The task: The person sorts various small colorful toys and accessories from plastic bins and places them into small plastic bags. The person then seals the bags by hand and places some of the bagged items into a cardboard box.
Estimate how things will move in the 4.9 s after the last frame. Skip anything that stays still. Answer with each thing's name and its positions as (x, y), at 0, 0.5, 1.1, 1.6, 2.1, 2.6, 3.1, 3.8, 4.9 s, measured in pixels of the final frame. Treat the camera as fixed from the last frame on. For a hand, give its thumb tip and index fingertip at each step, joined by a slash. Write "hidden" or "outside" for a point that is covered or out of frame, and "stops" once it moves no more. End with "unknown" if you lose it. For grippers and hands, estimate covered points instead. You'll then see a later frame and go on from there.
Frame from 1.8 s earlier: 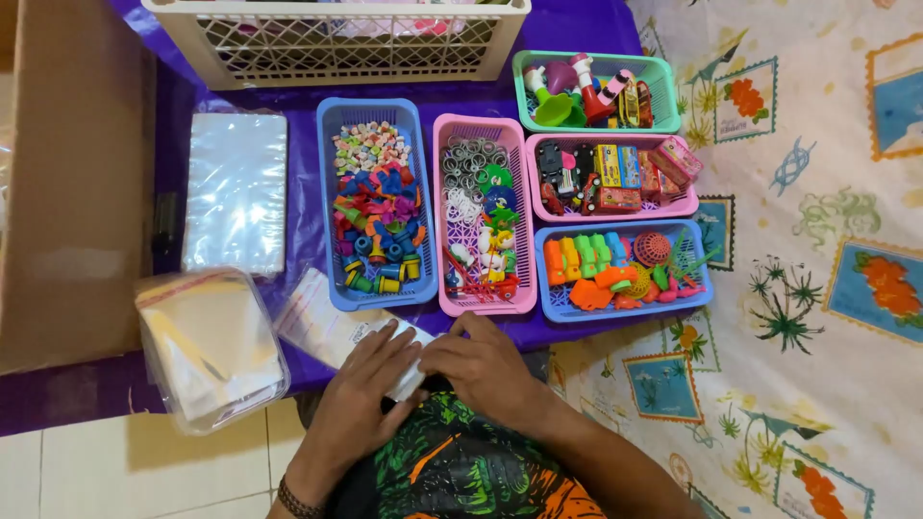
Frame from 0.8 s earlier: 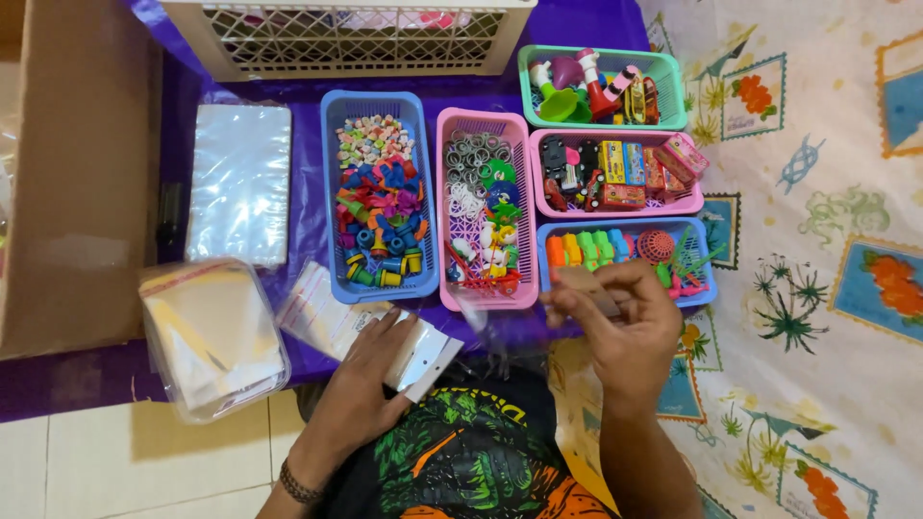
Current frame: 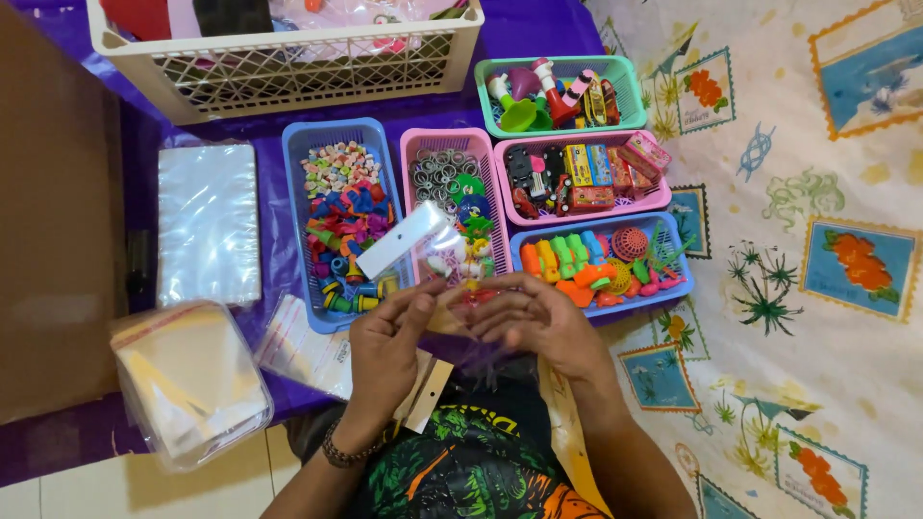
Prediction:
clear plastic bag with white header: (437, 270) (430, 290) (431, 301) (429, 300) (421, 293) (424, 293) (422, 281) (438, 259) (463, 241)
small pink toy box: (645, 154) (645, 154) (645, 154) (645, 154) (645, 154) (645, 154) (645, 154) (645, 154) (621, 189)
left hand: (422, 298)/(436, 283) (386, 297)/(405, 271) (416, 294)/(426, 288) (419, 295)/(430, 301) (454, 310)/(461, 293) (423, 299)/(428, 272) (410, 281)/(419, 239) (419, 244)/(430, 216) (454, 225)/(464, 204)
right hand: (505, 341)/(482, 279) (510, 292)/(511, 285) (497, 301)/(486, 294) (476, 312)/(472, 301) (476, 320)/(499, 278) (487, 325)/(474, 303) (486, 356)/(469, 310) (609, 253)/(602, 242) (638, 212)/(636, 199)

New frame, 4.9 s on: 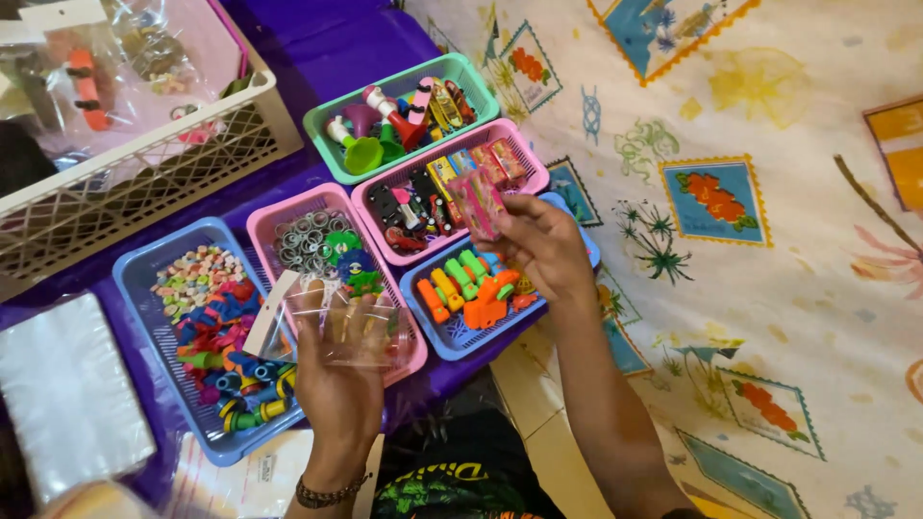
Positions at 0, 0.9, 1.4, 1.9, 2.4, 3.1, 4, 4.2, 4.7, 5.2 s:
clear plastic bag with white header: (325, 326) (281, 385) (281, 383) (288, 382) (335, 337) (332, 336) (363, 353) (356, 409) (361, 376) (349, 379)
small pink toy box: (477, 205) (359, 376) (353, 374) (344, 381) (361, 355) (346, 344) (370, 353) (367, 419) (376, 392) (364, 388)
left hand: (300, 320)/(318, 283) (291, 384)/(279, 332) (319, 385)/(280, 333) (334, 387)/(302, 324) (371, 373)/(342, 320) (365, 363)/(346, 325) (249, 428)/(251, 334) (318, 412)/(323, 331) (319, 377)/(330, 374) (308, 394)/(317, 391)
right hand: (501, 222)/(500, 206) (386, 411)/(402, 366) (380, 385)/(395, 370) (379, 380)/(387, 368) (366, 388)/(378, 345) (405, 344)/(422, 336) (417, 364)/(434, 341) (398, 397)/(397, 366) (435, 317)/(435, 277) (414, 327)/(407, 317)

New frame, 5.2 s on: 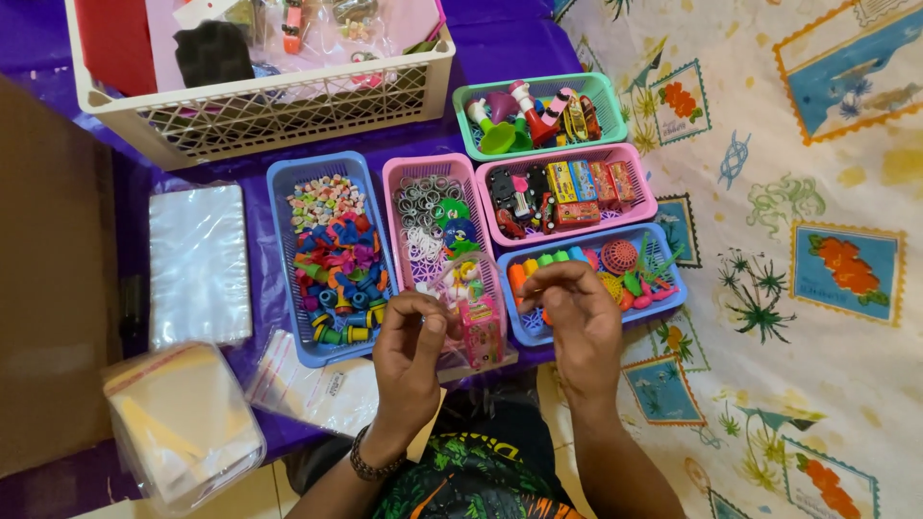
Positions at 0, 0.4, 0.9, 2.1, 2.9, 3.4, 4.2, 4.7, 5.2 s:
clear plastic bag with white header: (473, 317) (479, 338) (487, 350) (485, 367) (464, 360) (443, 341) (452, 343) (436, 337) (451, 348)
small pink toy box: (480, 330) (489, 340) (493, 354) (492, 373) (473, 365) (445, 348) (454, 353) (436, 345) (453, 358)
left hand: (438, 317)/(441, 319) (455, 331)/(452, 275) (470, 296)/(493, 284) (492, 315)/(503, 300) (463, 313)/(473, 293) (430, 295)/(442, 283) (445, 297)/(455, 280) (413, 293)/(427, 280) (441, 305)/(455, 292)
right hand: (549, 289)/(536, 280) (512, 293)/(511, 292) (523, 285)/(519, 293) (505, 278)/(489, 281) (606, 288)/(610, 292) (503, 392)/(492, 382) (481, 343)/(488, 303) (502, 386)/(483, 379) (524, 340)/(519, 326)

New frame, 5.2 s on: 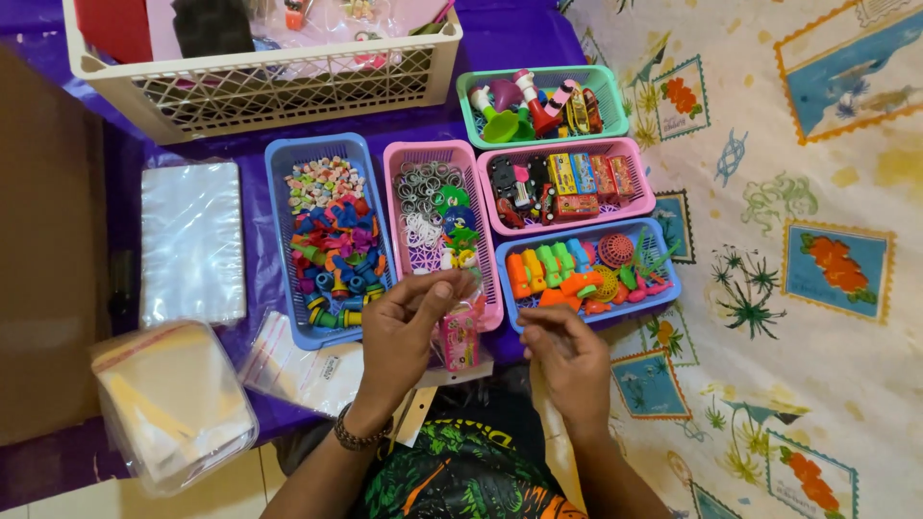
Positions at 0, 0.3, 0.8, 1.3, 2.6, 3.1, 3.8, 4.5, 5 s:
clear plastic bag with white header: (457, 332) (470, 340) (487, 325) (495, 354) (476, 382) (470, 416) (486, 409) (439, 417) (272, 391)
small pink toy box: (459, 342) (476, 350) (494, 334) (505, 351) hidden (473, 421) (491, 416) (448, 402) (280, 380)
left hand: (449, 288)/(462, 276) (476, 297)/(483, 274) (460, 289)/(464, 266) (462, 300)/(468, 283) (477, 366)/(479, 344) (461, 389)/(466, 373) (486, 383)/(492, 370) (389, 364)/(402, 348) (164, 410)/(153, 396)
right hand: (527, 327)/(522, 313) (501, 296)/(500, 291) (519, 285)/(518, 275) (530, 289)/(530, 284) (468, 367)/(482, 357) (504, 389)/(493, 380) (490, 378)/(496, 372) (460, 372)/(432, 327) (235, 427)/(210, 368)

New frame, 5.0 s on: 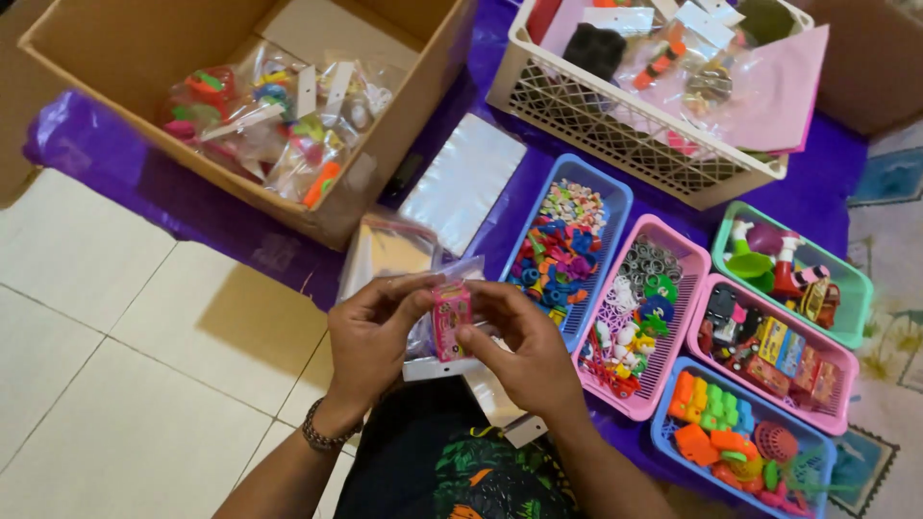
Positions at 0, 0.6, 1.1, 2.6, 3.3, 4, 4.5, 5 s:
clear plastic bag with white header: (444, 324) (361, 103) (354, 92) (354, 92) (354, 92) (354, 92) (354, 92) hidden
small pink toy box: (451, 320) (368, 86) (349, 84) (349, 84) (349, 84) (349, 84) (349, 84) hidden
plain clear plastic bag: hidden hidden hidden (418, 255) (430, 261) (448, 245) (464, 252) (639, 309)
pack of clear bags with red strip: (389, 259) (389, 259) (388, 280) (415, 266) (412, 281) (415, 277) stops
left hand: (436, 289)/(431, 273) (418, 349)/(412, 330) (396, 352)/(398, 328) (429, 261)/(442, 249) (450, 219)/(442, 221) (458, 219)/(439, 177) (490, 225)/(482, 182) (611, 325)/(613, 314)
right hand: (455, 336)/(465, 282) (348, 80)/(367, 65) (437, 214)/(442, 206) (478, 219)/(464, 227) (466, 218)/(468, 217) (464, 221)/(464, 214) (513, 225)/(507, 225) (695, 299)/(693, 302)

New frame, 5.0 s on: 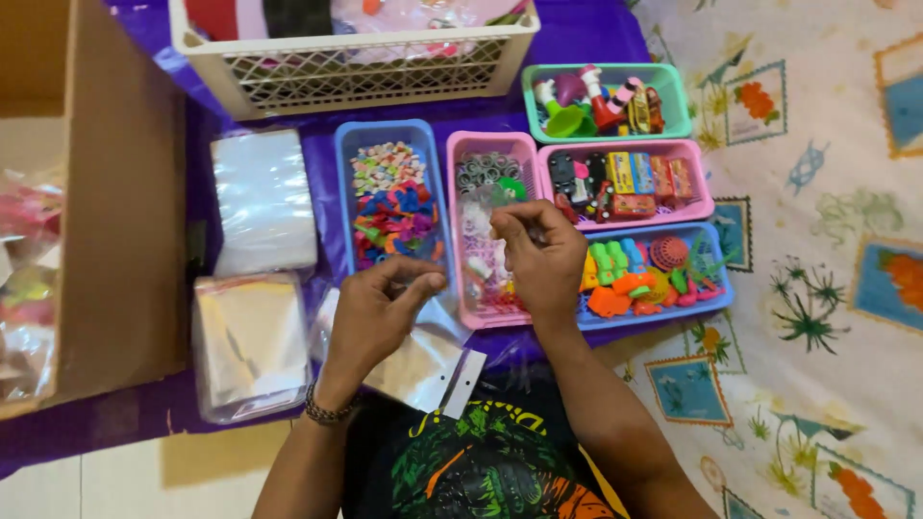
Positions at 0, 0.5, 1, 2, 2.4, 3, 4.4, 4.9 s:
plain clear plastic bag: (459, 252) (512, 238) (452, 244) (476, 252) (482, 265) (468, 228) (497, 242) (499, 246)
lime green toy horn with pink mouthpiece: (558, 112) (558, 112) (558, 112) (558, 112) (558, 112) (554, 106) (591, 247) (568, 262)
left hand: (445, 282)/(442, 270) (498, 243)/(496, 242) (456, 258)/(463, 246) (445, 257)/(470, 242) (491, 274)/(500, 251) (495, 244)/(458, 201) (510, 258)/(501, 223) (528, 270)/(500, 222)
right hand: (496, 213)/(498, 214) (505, 332)/(534, 272) (581, 278)/(592, 255) (558, 277)/(585, 247) (535, 283)/(555, 246) (539, 115)/(553, 91) (570, 270)/(648, 217) (567, 273)/(637, 269)

